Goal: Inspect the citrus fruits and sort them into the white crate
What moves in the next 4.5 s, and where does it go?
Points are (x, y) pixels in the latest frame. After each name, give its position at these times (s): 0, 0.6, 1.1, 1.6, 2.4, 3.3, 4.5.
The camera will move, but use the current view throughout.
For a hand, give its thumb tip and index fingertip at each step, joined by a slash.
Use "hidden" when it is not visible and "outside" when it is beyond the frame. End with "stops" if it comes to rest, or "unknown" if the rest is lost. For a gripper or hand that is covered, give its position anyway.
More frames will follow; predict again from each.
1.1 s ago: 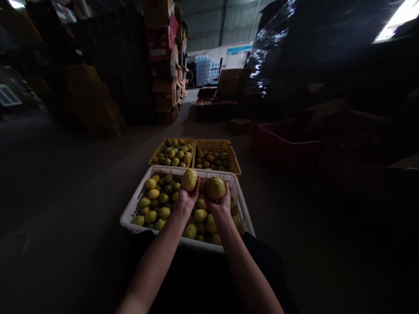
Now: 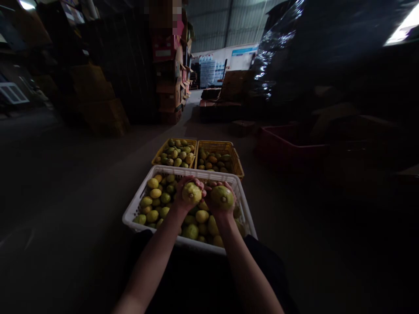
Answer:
pale yellow lemon: (191, 194) (190, 189) (187, 177) (182, 179) stops
yellow-green lemon: (221, 198) (221, 196) (215, 185) (217, 190) (219, 189) (214, 191) (214, 191)
left hand: (191, 174)/(193, 183) (189, 175)/(193, 177) (180, 173)/(188, 169) (175, 174)/(181, 163) (172, 172)/(180, 167) (174, 174)/(179, 164) (175, 172)/(183, 165)
right hand: (223, 181)/(220, 185) (221, 183)/(221, 183) (223, 182)/(215, 175) (225, 181)/(216, 175) (234, 184)/(218, 178) (222, 179)/(215, 175) (221, 181)/(209, 177)

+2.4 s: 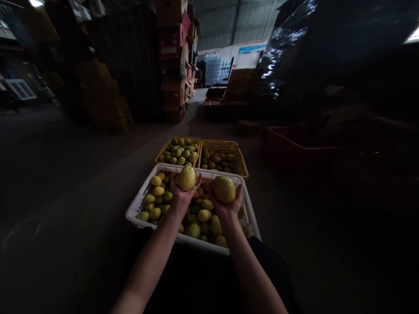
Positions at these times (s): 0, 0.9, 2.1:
right hand: (240, 184)/(223, 178) (228, 179)/(220, 175) (226, 181)/(213, 177)

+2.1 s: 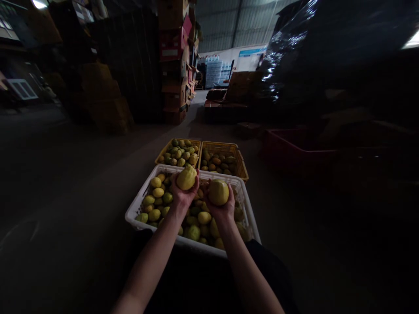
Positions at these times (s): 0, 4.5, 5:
large yellow lemon: (156, 182) (156, 182) (173, 179)
left hand: (179, 172)/(188, 165) (159, 196)/(161, 192) (162, 184)/(163, 186)
right hand: (226, 183)/(213, 179) (226, 199)/(227, 198) (228, 194)/(228, 194)

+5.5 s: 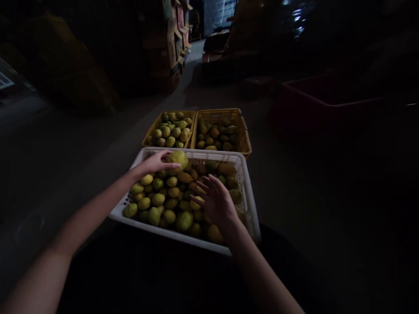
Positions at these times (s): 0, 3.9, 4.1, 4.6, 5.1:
large yellow lemon: (178, 160) (188, 193) (188, 192) (204, 191) hidden
green lemon with yellow patch: hidden (170, 191) (171, 190) (163, 185) (165, 186)
left hand: (176, 164)/(172, 153) (165, 184)/(169, 182) (167, 184)/(170, 181) (155, 178)/(167, 178) (157, 180)/(168, 178)
right hand: (209, 177)/(208, 177) (194, 189)/(198, 183) (193, 189)/(199, 183) (214, 178)/(202, 177) unknown

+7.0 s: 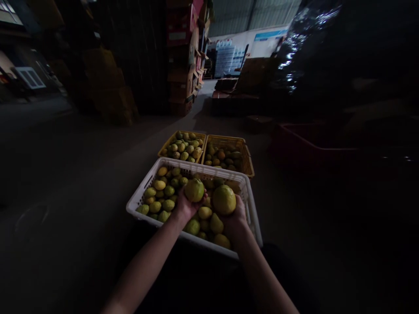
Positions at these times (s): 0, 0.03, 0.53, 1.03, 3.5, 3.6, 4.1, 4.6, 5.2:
large yellow lemon: (224, 200) (224, 200) (225, 203) (221, 200) (217, 202) (216, 201) (213, 198) (212, 197) (210, 196)
green lemon with yellow patch: (194, 190) (195, 190) (193, 192) (174, 193) (197, 197) (195, 196) (189, 190) stops
left hand: (189, 181)/(200, 182) (189, 181)/(200, 181) (186, 184)/(195, 181) (169, 189)/(176, 185) (188, 182)/(195, 187) (185, 182)/(193, 185) (180, 182)/(188, 182) stops
right hand: (229, 191)/(226, 190) (229, 192)/(226, 191) (228, 198)/(225, 194) (228, 196)/(223, 192) (228, 193)/(215, 192) (230, 190)/(214, 191) (211, 209)/(219, 200) (219, 201)/(217, 194) (210, 214)/(212, 181)

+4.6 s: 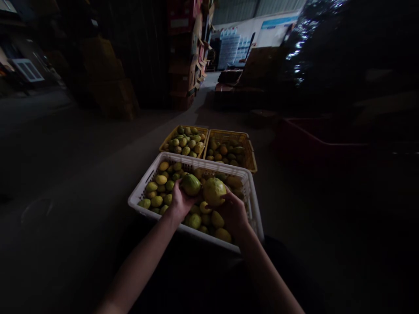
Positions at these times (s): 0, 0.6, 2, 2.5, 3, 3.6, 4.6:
large yellow lemon: (215, 192) (212, 191) (221, 189) (225, 188) (225, 185) (220, 184) hidden
green lemon with yellow patch: (191, 184) (188, 184) (200, 188) (205, 186) (202, 184) (199, 181) (204, 183)
left hand: (182, 179)/(192, 176) (182, 178)/(190, 174) (193, 174)/(201, 183) (200, 175)/(207, 175) unknown
right hand: (221, 196)/(220, 189) (212, 209)/(215, 176) (228, 182)/(219, 185) (232, 181)/(225, 183) (232, 184)/(230, 179) (232, 180)/(218, 188) unknown

